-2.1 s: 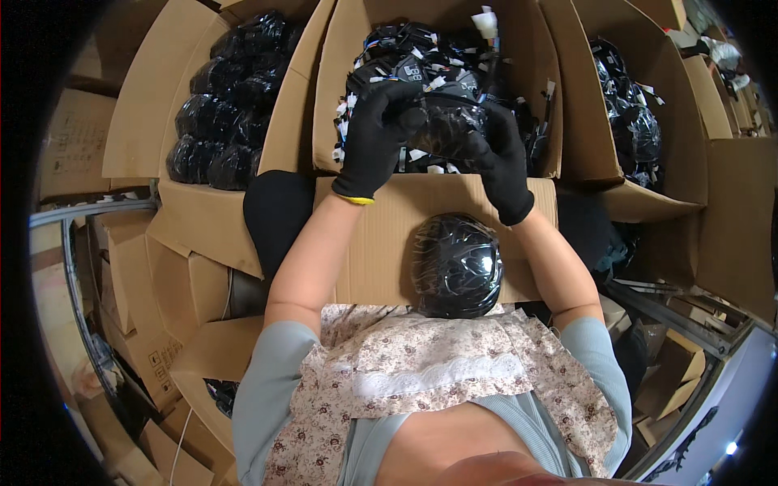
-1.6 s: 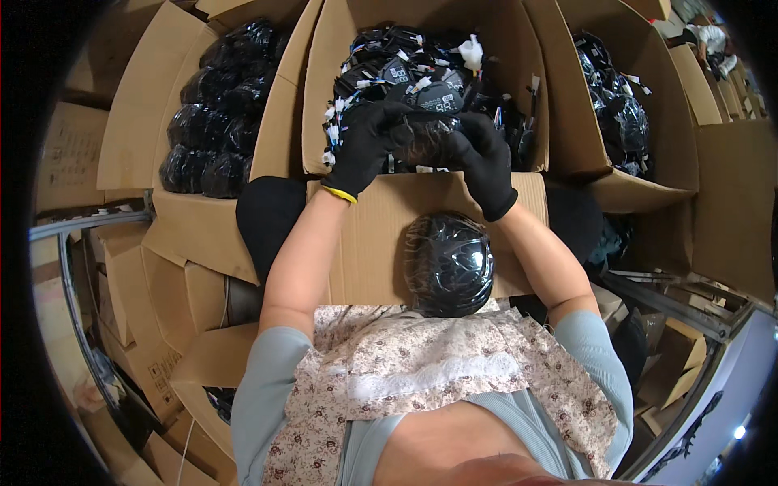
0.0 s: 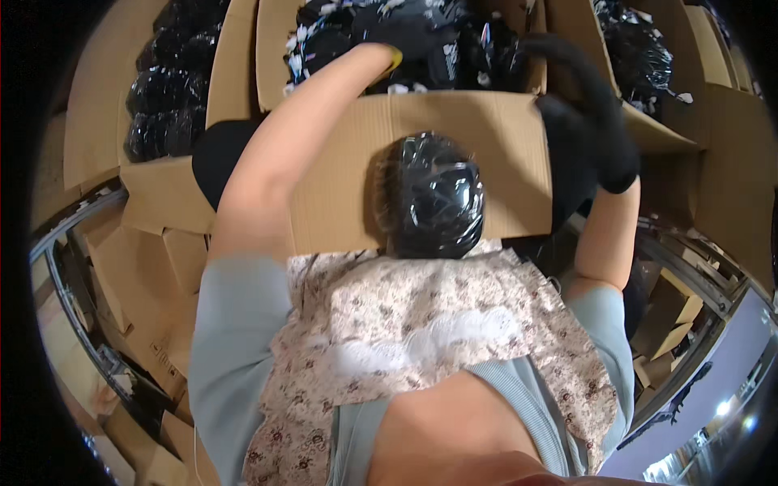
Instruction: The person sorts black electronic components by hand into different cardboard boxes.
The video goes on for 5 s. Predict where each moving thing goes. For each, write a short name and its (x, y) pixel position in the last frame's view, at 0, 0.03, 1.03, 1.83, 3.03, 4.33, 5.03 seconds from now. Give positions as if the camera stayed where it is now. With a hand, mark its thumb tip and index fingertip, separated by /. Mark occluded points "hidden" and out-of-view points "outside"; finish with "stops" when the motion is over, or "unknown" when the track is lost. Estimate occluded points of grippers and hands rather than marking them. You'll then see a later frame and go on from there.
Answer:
black display unit with cable: hidden hidden (360, 46) (368, 42) (423, 47) (433, 32) (430, 29)
glossy dark plastic cover: (434, 194) (434, 194) (422, 189) (452, 23) (434, 68) (436, 43) (432, 42)
left hand: (444, 38)/(429, 29) (453, 36)/(437, 27) (365, 28)/(368, 27) (373, 62)/(378, 26) (398, 86)/(381, 54) (423, 50)/outside (398, 56)/(382, 18)
right hand: (563, 100)/(573, 51) (508, 130)/(506, 66) (440, 235)/(399, 140) (434, 92)/(475, 4) (480, 48)/(469, 35) (472, 44)/(475, 16) (476, 54)/(504, 4)

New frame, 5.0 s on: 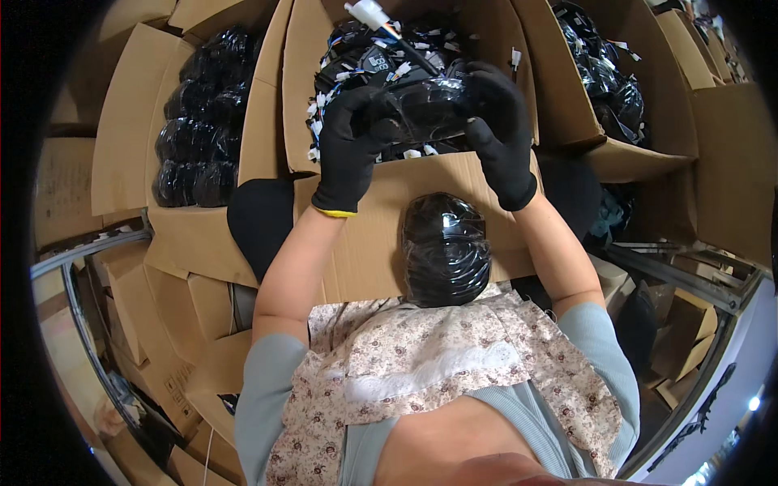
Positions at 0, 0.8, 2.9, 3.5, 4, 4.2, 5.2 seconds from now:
black display unit with cable: (425, 103) (424, 135) (622, 47) hidden hidden hidden hidden
glossy dark plastic cover: (428, 114) (425, 144) (627, 44) hidden hidden hidden hidden
black display unit with cable: hidden hidden hidden (394, 121) (400, 109) (435, 116) (372, 137)
left hand: (402, 130)/(385, 95) (426, 153)/(409, 125) (362, 129)/(355, 106) (377, 142)/(379, 109) (362, 123)/(369, 103) (408, 176)/(431, 153) (329, 125)/(347, 106)
right hand: (465, 121)/(482, 73) (432, 157)/(444, 109) (620, 52)/(622, 52) (488, 168)/(480, 136) (475, 127)/(449, 109) (478, 104)/(450, 81) (461, 299)/(428, 258)

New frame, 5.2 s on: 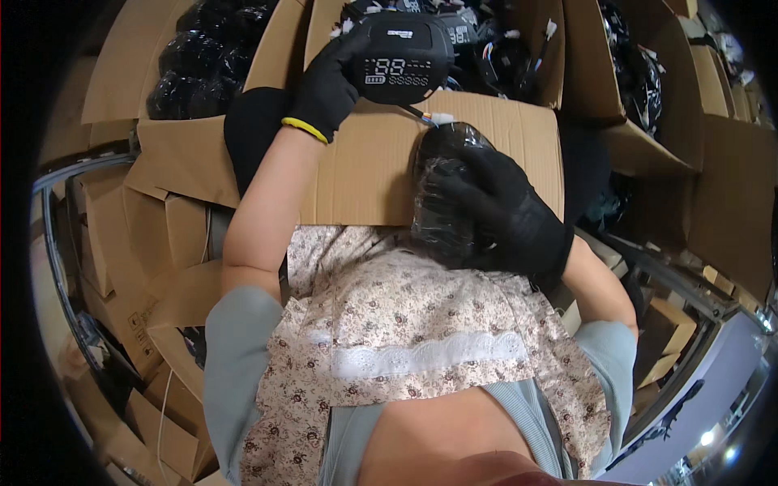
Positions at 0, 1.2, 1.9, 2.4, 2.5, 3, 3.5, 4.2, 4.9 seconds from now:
black display unit with cable: (400, 57) (439, 108) (424, 44) (445, 33) (444, 33) (445, 33) (463, 36) (460, 64) (462, 12)
glossy dark plastic cover: (452, 188) (484, 181) (520, 89) (485, 42) (488, 43) (470, 52) (463, 59) (445, 74) (451, 25)
left hand: (358, 36)/(381, 23) (463, 118)/(464, 100) (407, 49)/(407, 38) (424, 65)/(420, 25) (423, 62)/(422, 21) (438, 56)/(433, 35) (431, 61)/(422, 38) (431, 69)/(420, 52) (443, 9)/outside
right hand: (467, 237)/(444, 180) (477, 242)/(499, 148) (500, 147)/(537, 63) (453, 92)/(482, 11) (456, 94)/(485, 13) (441, 110)/(477, 30) (516, 38)/(503, 29) (478, 54)/(475, 50) (476, 19)/(475, 3)

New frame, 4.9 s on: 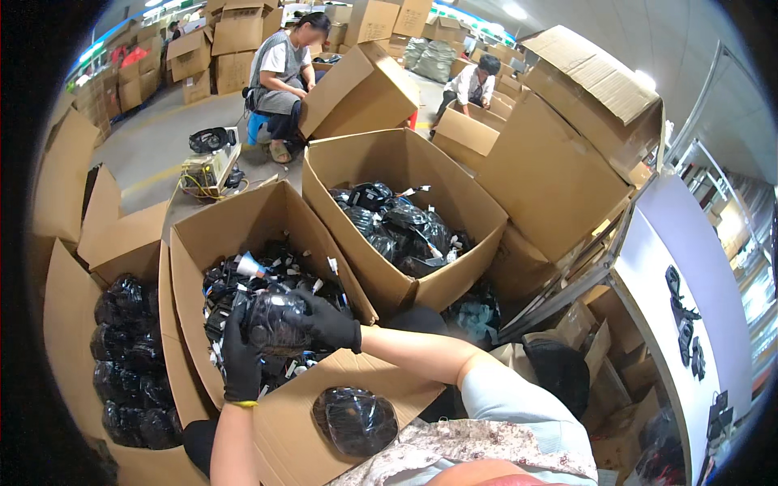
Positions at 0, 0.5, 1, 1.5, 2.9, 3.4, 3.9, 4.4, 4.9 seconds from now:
black display unit with cable: hidden hidden hidden hidden (322, 325) (270, 318) (271, 332) stops
glossy dark plastic cover: (355, 420) (355, 420) (355, 420) (355, 420) (350, 422) (337, 325) (290, 323) (296, 324) (285, 331)
left hand: (263, 331)/(241, 304) (263, 329)/(245, 312) (275, 327)/(254, 307) (284, 337)/(273, 322) (316, 331)/(324, 325) (253, 326)/(248, 308) (267, 344)/(262, 334) (272, 357)/(268, 342) (280, 351)/(263, 333)
right hand: (285, 316)/(278, 299) (280, 329)/(278, 306) (290, 334)/(281, 301) (295, 333)/(278, 306) (362, 443)/(333, 413) (338, 346)/(324, 296) (294, 361)/(280, 307) (299, 359)/(277, 314) (290, 359)/(285, 304)

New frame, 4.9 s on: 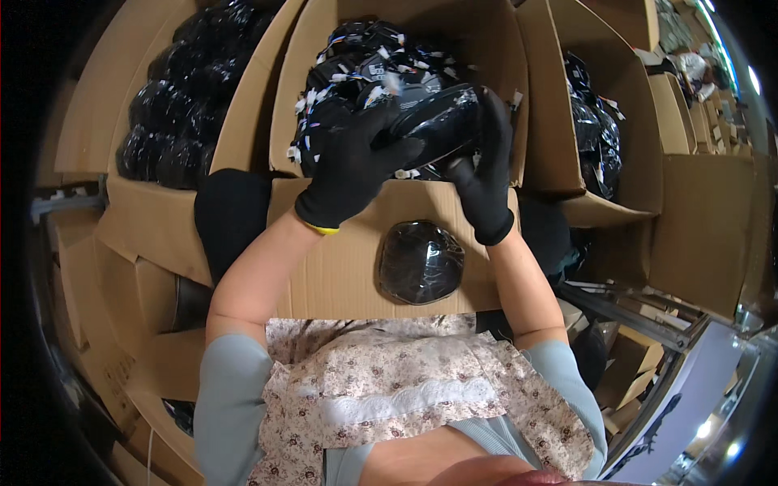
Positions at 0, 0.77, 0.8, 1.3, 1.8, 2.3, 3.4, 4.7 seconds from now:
black display unit with cable: (428, 118) (434, 138) (434, 136) (431, 106) (413, 129) (417, 130) (405, 142) (431, 120)
glossy dark plastic cover: (438, 126) (432, 149) (432, 147) (429, 104) (410, 133) (415, 134) (401, 148) (432, 127)
left hand: (418, 145)/(407, 110) (423, 159)/(415, 121) (424, 159)/(415, 122) (397, 120)/(391, 91) (386, 132)/(380, 101) (410, 135)/(394, 89) (399, 145)/(387, 125) (400, 145)/(399, 121)
right hand: (429, 165)/(477, 101) (457, 136)/(475, 110) (455, 137)/(474, 110) (475, 119)/(467, 96) (422, 141)/(437, 106) (418, 146)/(427, 107) (411, 158)/(423, 124) (435, 147)/(458, 133)

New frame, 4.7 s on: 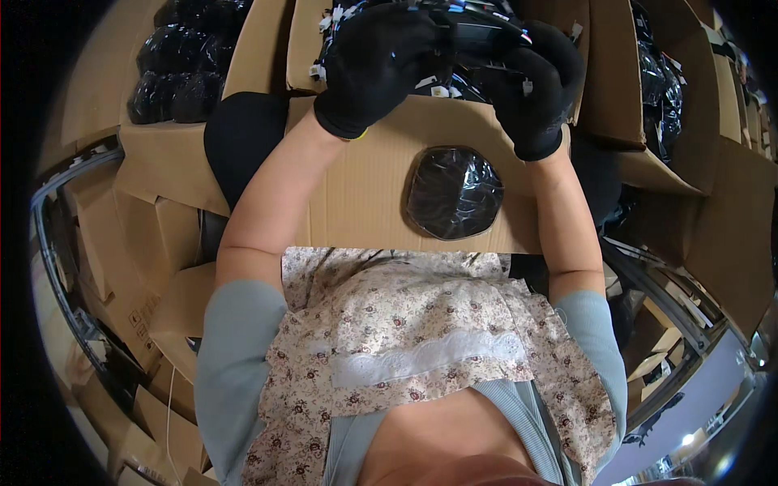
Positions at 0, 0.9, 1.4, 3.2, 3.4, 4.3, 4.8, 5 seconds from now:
black display unit with cable: (477, 33) (484, 9) (485, 46) hidden hidden hidden hidden hidden
glossy dark plastic cover: (477, 43) (489, 5) (488, 53) hidden hidden hidden hidden hidden
glossy dark plastic cover: (453, 193) (453, 193) (453, 193) (453, 193) (437, 191) (485, 79) (512, 72) (547, 67)
left hand: (438, 59)/(437, 31) (452, 57)/(441, 22) (457, 60)/(468, 25) (361, 75)/(364, 74) (372, 140)/(380, 120) outside (415, 37)/(406, 20) (438, 51)/(441, 26)
right hand: (480, 65)/(508, 49) (508, 44)/(502, 15) (493, 61)/outside (639, 86)/(642, 56) (459, 222)/(429, 155) (452, 90)/(456, 60) (547, 81)/(505, 44) (589, 80)/(541, 38)

